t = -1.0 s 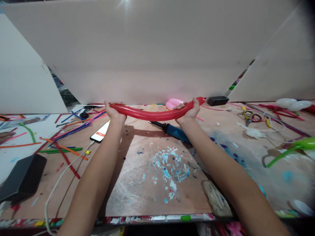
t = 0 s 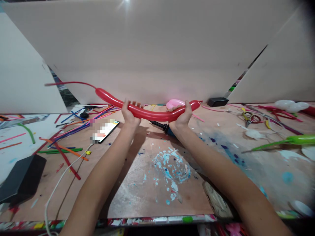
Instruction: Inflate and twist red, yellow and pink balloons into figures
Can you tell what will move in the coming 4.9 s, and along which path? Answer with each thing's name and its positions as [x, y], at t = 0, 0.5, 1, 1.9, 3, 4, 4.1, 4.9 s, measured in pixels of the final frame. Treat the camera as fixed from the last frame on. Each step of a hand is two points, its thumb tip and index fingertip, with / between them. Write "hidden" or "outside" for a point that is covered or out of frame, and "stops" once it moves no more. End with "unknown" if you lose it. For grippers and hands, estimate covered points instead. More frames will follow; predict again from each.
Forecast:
long red balloon: [148, 115] [125, 103] [134, 100] [131, 100] [154, 127] [167, 143] [166, 143] [171, 155]
left hand: [128, 98]/[131, 103] [127, 93]/[128, 99] [129, 96]/[141, 103] [126, 92]/[136, 98] [136, 94]/[145, 99] [132, 92]/[140, 96] [129, 90]/[139, 96] [140, 96]/[145, 106]
right hand: [185, 99]/[178, 108] [158, 118]/[152, 122] [145, 118]/[149, 134] [145, 121]/[144, 133] [150, 110]/[145, 127] [145, 117]/[145, 127] [144, 120]/[144, 129] [145, 117]/[147, 126]

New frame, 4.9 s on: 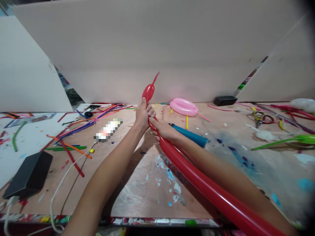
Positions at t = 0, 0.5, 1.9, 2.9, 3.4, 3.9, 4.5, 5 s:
long red balloon: [175, 156] [177, 161] [174, 152] [167, 144] [165, 146] [162, 131] [136, 109] [144, 112]
left hand: [144, 95]/[148, 105] [139, 92]/[147, 97] [134, 90]/[140, 98] [127, 87]/[138, 95] [136, 92]/[149, 101] [139, 91]/[149, 101] [120, 86]/[133, 94] [142, 91]/[146, 101]

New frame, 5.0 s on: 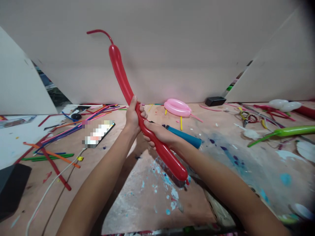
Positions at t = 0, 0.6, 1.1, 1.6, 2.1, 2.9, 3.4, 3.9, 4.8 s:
long red balloon: [138, 115] [127, 101] [130, 96] [131, 97] [119, 94] [123, 90] [118, 91] [122, 91] [149, 88]
left hand: [136, 92]/[140, 103] [134, 92]/[134, 99] [145, 99]/[143, 107] [142, 99]/[142, 113] [138, 97]/[138, 104] [144, 105]/[141, 114] [141, 104]/[140, 109] unknown
right hand: [144, 119]/[146, 134] [147, 122]/[149, 131] [146, 120]/[149, 134] [142, 123]/[145, 133] [145, 121]/[147, 132] [143, 124]/[144, 132] [154, 116]/[155, 119] [153, 116]/[152, 118] [158, 115]/[157, 119]

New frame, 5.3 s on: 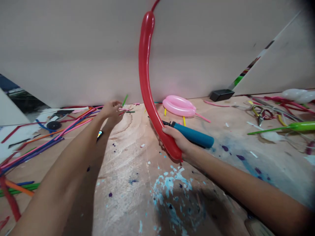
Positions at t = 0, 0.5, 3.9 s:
long red balloon: [146, 90] [138, 97] [140, 103]
left hand: [118, 105]/[120, 104] [101, 100]/[101, 101] [84, 119]/[76, 123]
right hand: [161, 129]/[159, 131] [159, 135]/[158, 136] [159, 133]/[158, 137]

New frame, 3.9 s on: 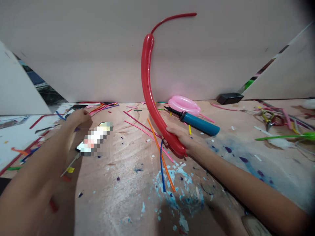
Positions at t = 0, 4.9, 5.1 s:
bunch of green, orange and red strips: [22, 156] [35, 106] [44, 110]
left hand: [99, 114]/[92, 116] [52, 115]/[37, 107] [99, 119]/[95, 109]

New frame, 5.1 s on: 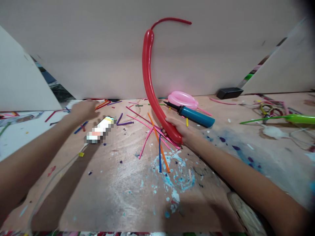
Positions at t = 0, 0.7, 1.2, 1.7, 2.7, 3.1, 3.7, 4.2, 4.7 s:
long red balloon: [150, 94] [175, 73] [174, 74] [138, 93] [141, 117] [145, 124] [141, 120] [140, 120] [138, 117]
bunch of pink, orange and blue strips: [155, 134] [159, 132] [70, 95] [54, 117] stops
bunch of green, orange and red strips: [57, 103] [78, 114] stops
left hand: [104, 112]/[101, 103] [158, 131]/[158, 131] [99, 92]/[87, 86] [150, 113]/[158, 103] [161, 123]/[159, 119] [159, 125]/[152, 128] [153, 122]/[149, 113] [155, 124]/[151, 113] [141, 116]/[146, 108]
right hand: [165, 120]/[162, 124] [183, 102]/[177, 107] [176, 108]/[174, 109] [158, 117]/[158, 123] [167, 125]/[169, 127] [164, 125]/[164, 121] [161, 121]/[161, 112] [160, 121]/[160, 113] [158, 124]/[159, 115]

